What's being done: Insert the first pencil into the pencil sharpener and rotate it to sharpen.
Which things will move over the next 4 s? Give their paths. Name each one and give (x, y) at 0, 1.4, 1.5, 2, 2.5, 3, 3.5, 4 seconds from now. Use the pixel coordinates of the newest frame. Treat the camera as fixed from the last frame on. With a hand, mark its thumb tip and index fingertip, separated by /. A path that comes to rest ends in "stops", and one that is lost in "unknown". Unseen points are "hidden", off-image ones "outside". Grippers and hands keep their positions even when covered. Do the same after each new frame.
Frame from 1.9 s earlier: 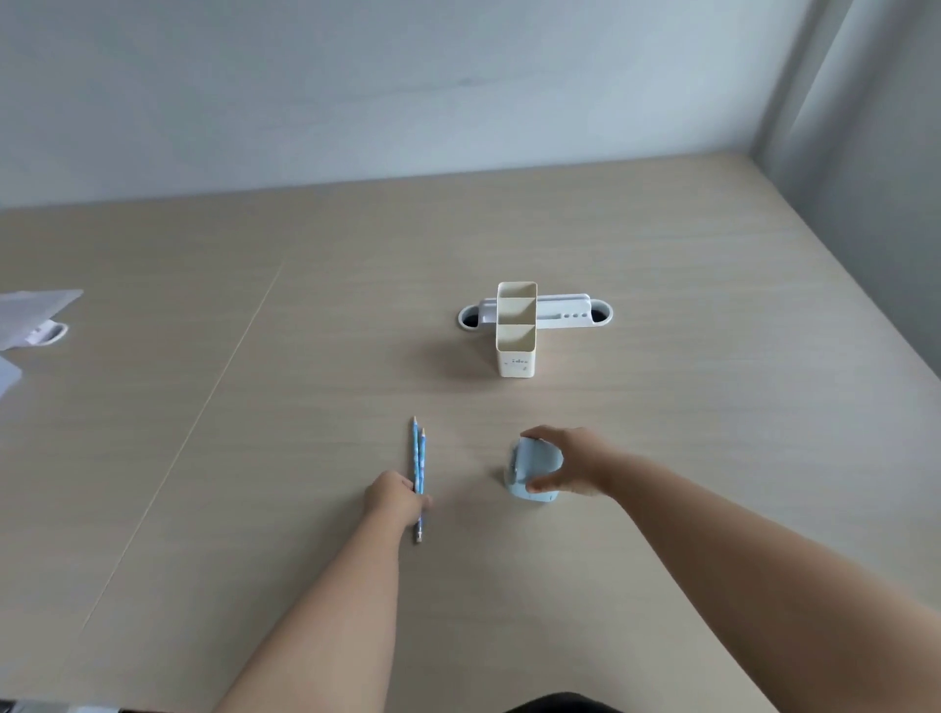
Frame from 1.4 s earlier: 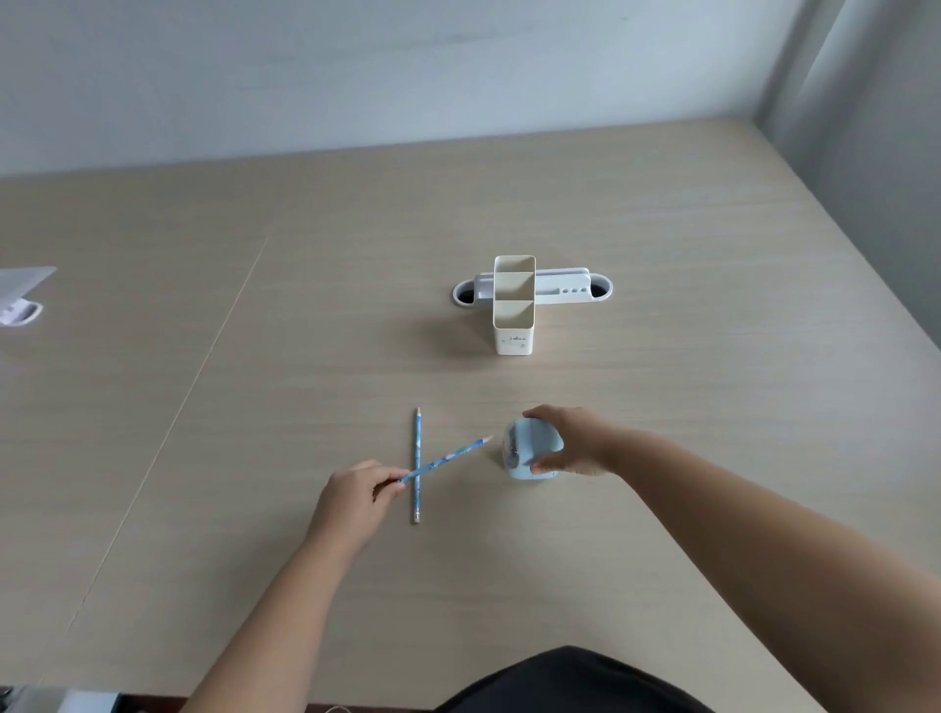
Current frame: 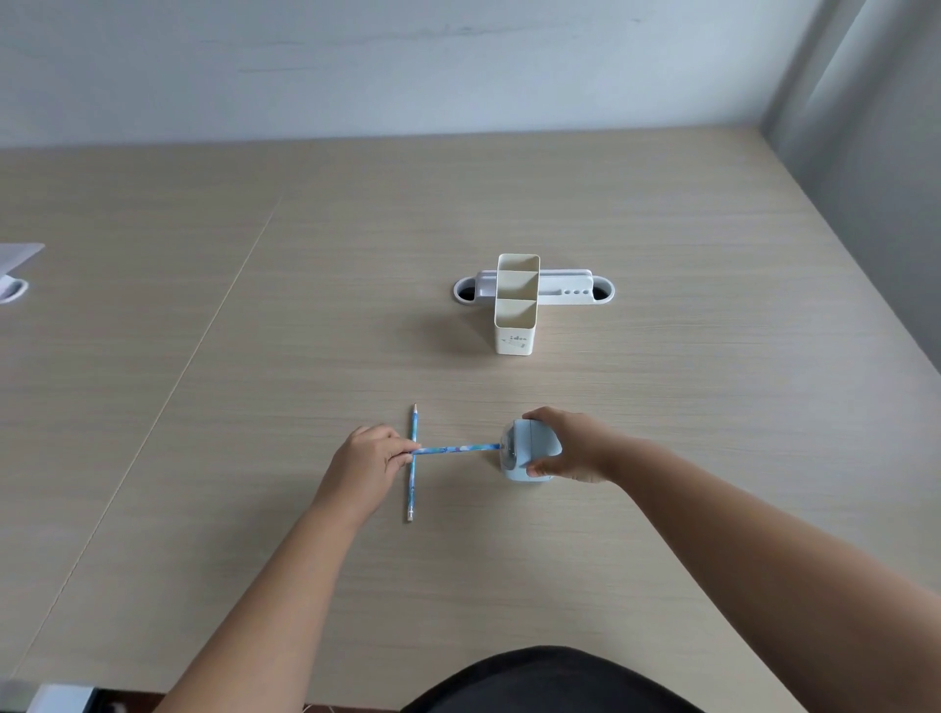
left hand: (405, 456)/(417, 447) (532, 484)/(549, 406) (528, 473)/(542, 418) (521, 469)/(537, 424) (524, 469)/(538, 428) (523, 477)/(537, 431) (526, 474)/(540, 428) (529, 473)/(540, 424)
right hand: (529, 468)/(527, 412) (592, 465)/(584, 443) (586, 459)/(580, 442) (585, 475)/(586, 496) (591, 475)/(592, 484) (597, 442)/(594, 454) (588, 415)/(592, 428) (585, 408)/(588, 421)

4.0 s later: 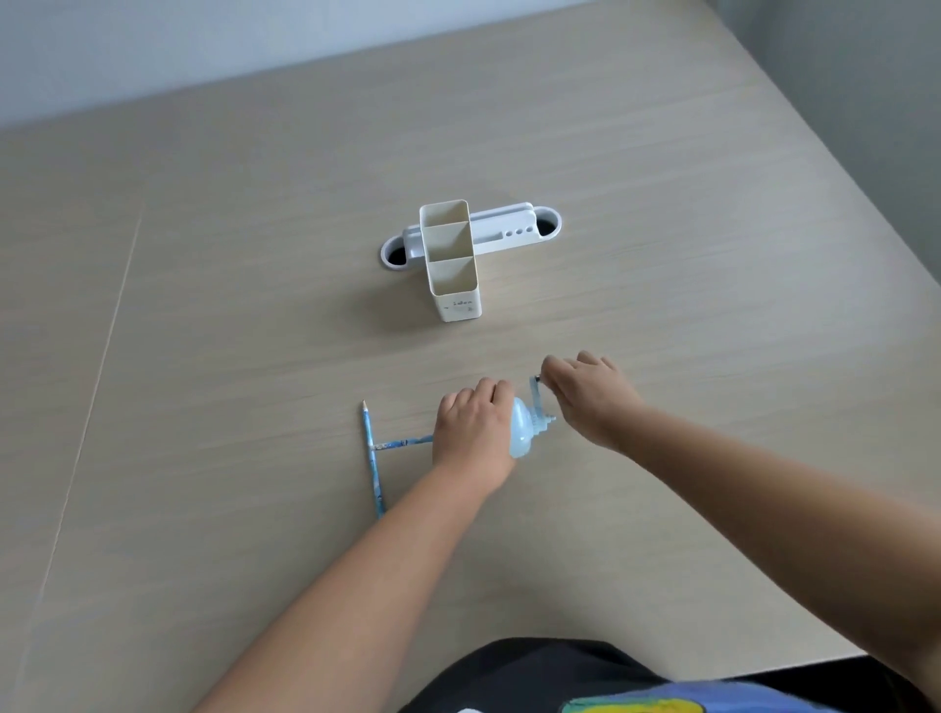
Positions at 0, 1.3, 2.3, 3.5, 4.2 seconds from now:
blue patterned pencil: (416, 441) (416, 441) (416, 441) (449, 431) (323, 462)
left hand: (501, 453)/(502, 398) (501, 453)/(505, 399) (505, 449)/(506, 395) (438, 421)/(451, 412) (340, 473)/(343, 480)
right hand: (548, 373)/(553, 385) (551, 372)/(558, 382) (562, 385)/(563, 397) (485, 452)/(481, 386) (486, 452)/(481, 390)

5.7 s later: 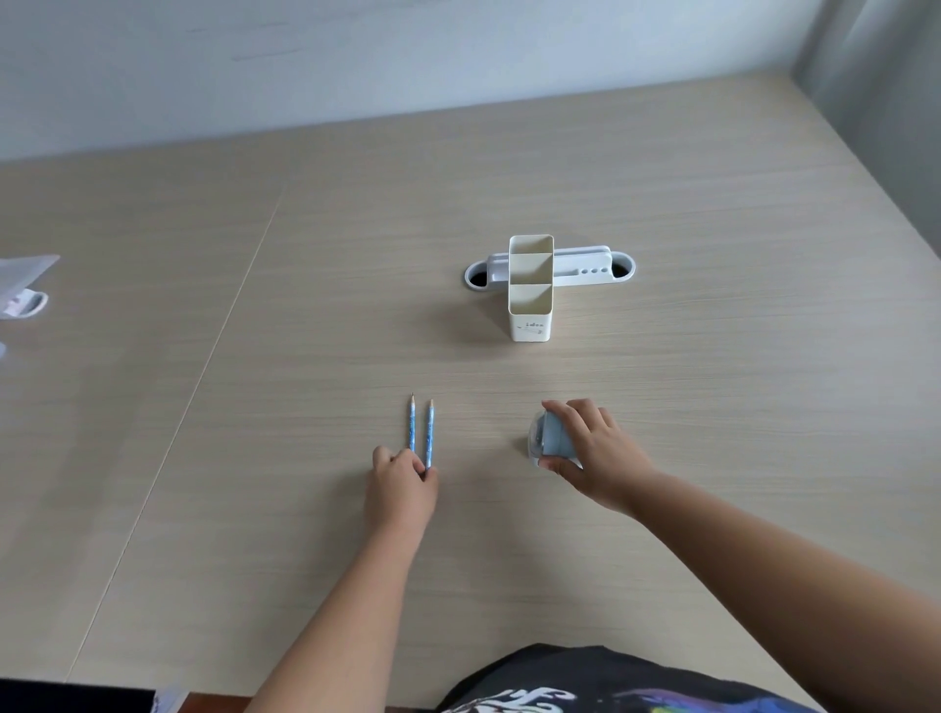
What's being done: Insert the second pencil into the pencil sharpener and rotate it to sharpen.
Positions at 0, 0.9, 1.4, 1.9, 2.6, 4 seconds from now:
blue patterned pencil: (429, 448) (466, 440) (485, 437) (507, 436) (503, 420) (503, 420)
light blue crank pencil sharpener: (554, 438) (556, 439) (555, 439) (559, 440) (565, 442) (573, 442)
left hand: (430, 472)/(424, 480) (437, 445)/(450, 438) (467, 441)/(478, 435) (494, 438)/(504, 432) (541, 448)/(515, 393) (568, 464)/(566, 413)
right hand: (540, 458)/(547, 400) (544, 467)/(549, 408) (544, 468)/(548, 409) (543, 468)/(546, 408) (635, 480)/(650, 438) (613, 439)/(608, 439)

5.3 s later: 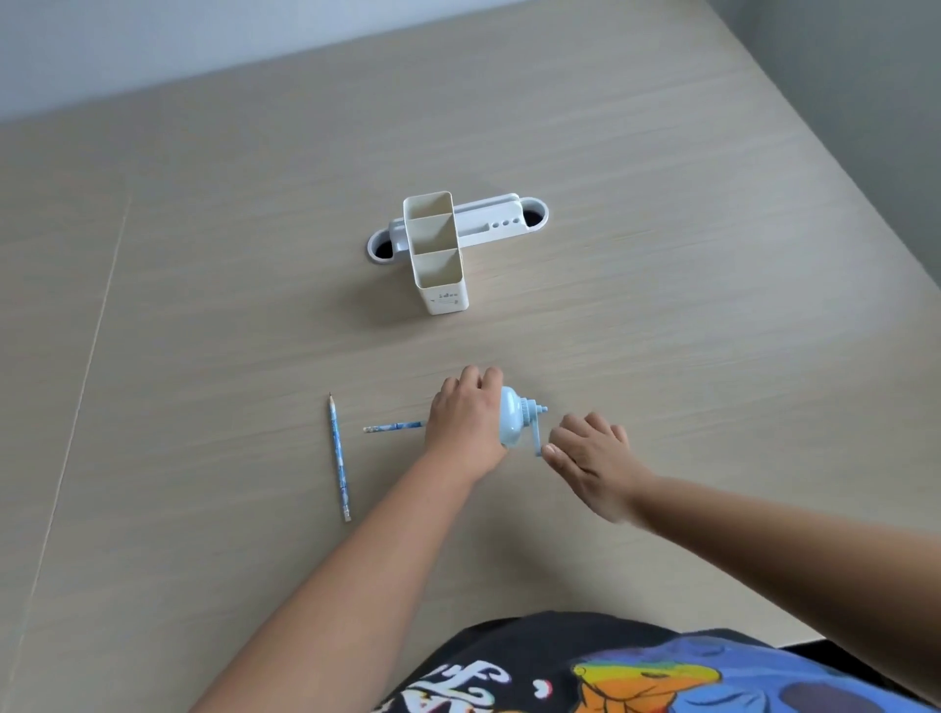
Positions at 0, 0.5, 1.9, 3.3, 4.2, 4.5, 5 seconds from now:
left hand: (501, 442)/(493, 388) (506, 443)/(494, 387) (504, 443)/(495, 387) (510, 457)/(483, 366) (503, 444)/(502, 382) (505, 441)/(504, 382) (514, 464)/(511, 366)
right hand: (549, 448)/(554, 470) (537, 360)/(532, 382) (549, 441)/(550, 455) (560, 389)/(550, 354) (554, 445)/(559, 447) (541, 369)/(543, 369) (549, 419)/(555, 391)

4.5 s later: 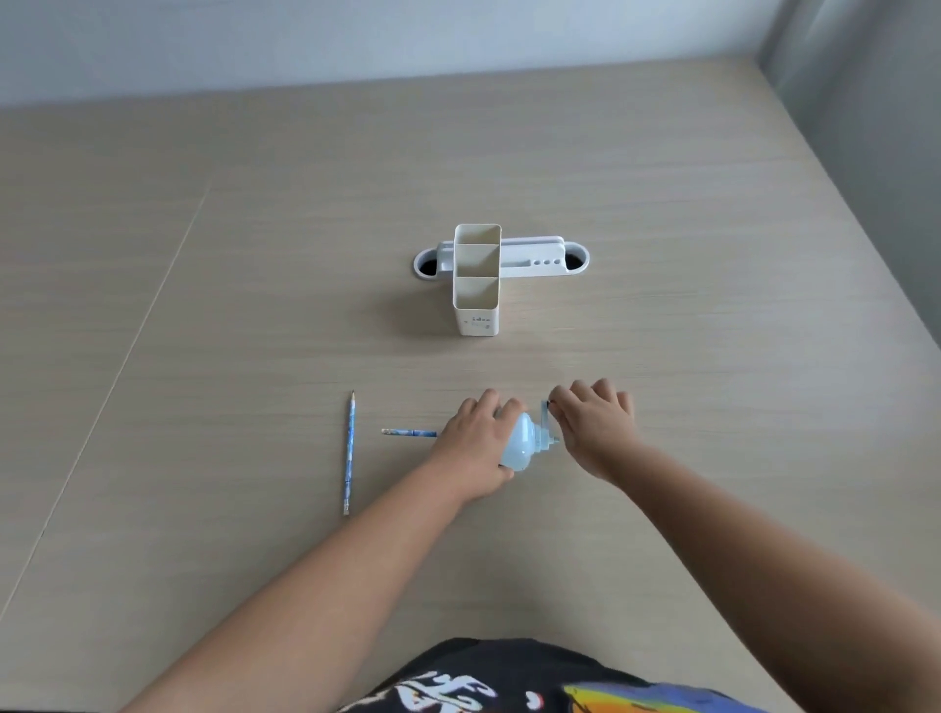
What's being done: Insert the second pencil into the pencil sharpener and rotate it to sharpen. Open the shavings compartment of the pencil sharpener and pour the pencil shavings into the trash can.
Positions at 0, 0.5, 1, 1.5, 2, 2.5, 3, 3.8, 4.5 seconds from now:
blue patterned pencil: (350, 453) (350, 453) (350, 453) (350, 453) (350, 453) (367, 448) (372, 440) stops
blue patterned pencil: (418, 432) (418, 432) (444, 428) (331, 388) (350, 447) (365, 443) stops
light blue crank pencil sharpener: (516, 441) (515, 444) (494, 441) (498, 442) (497, 445) (498, 448) (508, 451) (516, 444) (519, 448)
translucent blue shavings drawer: hidden hidden hidden hidden hidden hidden hidden (535, 469) (563, 472)
left hand: (509, 468)/(519, 410) (514, 491)/(529, 397) (423, 432)/(434, 419) (303, 429)/(309, 418) (380, 473)/(342, 460) (372, 474)/(363, 458) (490, 452)/(490, 406) (507, 465)/(512, 409) (512, 470)/(519, 415)
right hand: (556, 405)/(558, 406) (556, 454)/(566, 429) (476, 468)/(467, 425) (482, 467)/(474, 430) (481, 472)/(474, 434) (479, 476)/(469, 426) (543, 508)/(536, 482) (532, 487)/(531, 446) (525, 508)/(588, 454)

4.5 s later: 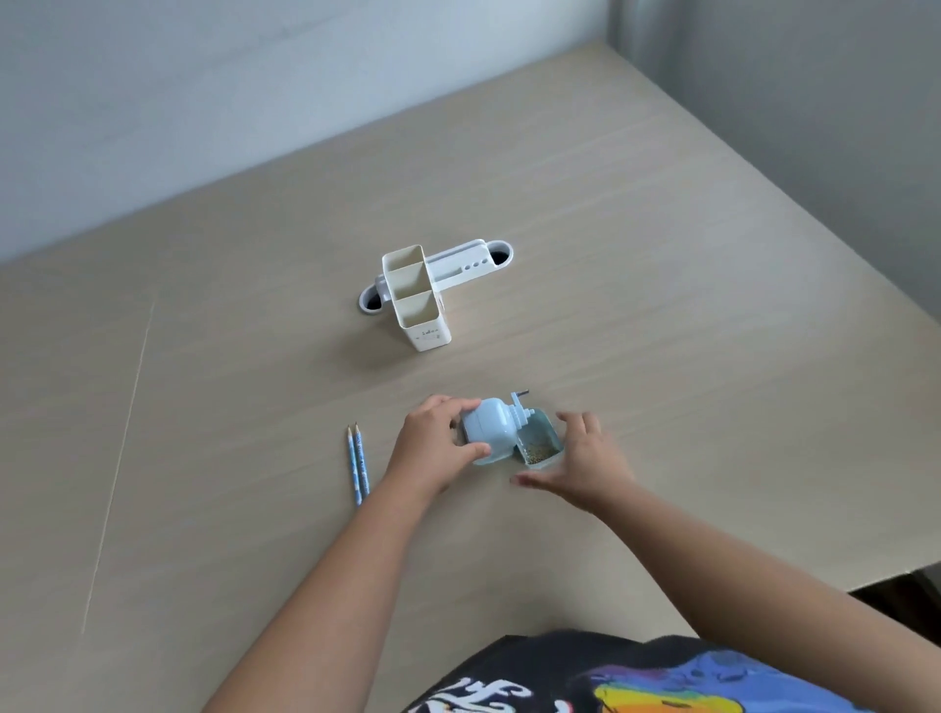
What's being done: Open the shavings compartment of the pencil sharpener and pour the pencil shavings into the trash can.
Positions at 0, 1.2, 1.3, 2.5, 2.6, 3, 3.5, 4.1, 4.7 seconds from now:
translucent blue shavings drawer: (540, 440) outside outside outside outside outside outside outside (646, 464)
left hand: (490, 450)/(481, 400) (733, 601)/(762, 537) (731, 600)/(763, 538) (730, 605)/(772, 540) (730, 605)/(772, 540) (732, 604)/(774, 539) (731, 604)/(772, 537) (714, 560)/(732, 515) (496, 452)/(490, 401)
right hand: (513, 481)/(559, 418) outside outside outside outside outside outside outside (645, 487)/(651, 429)

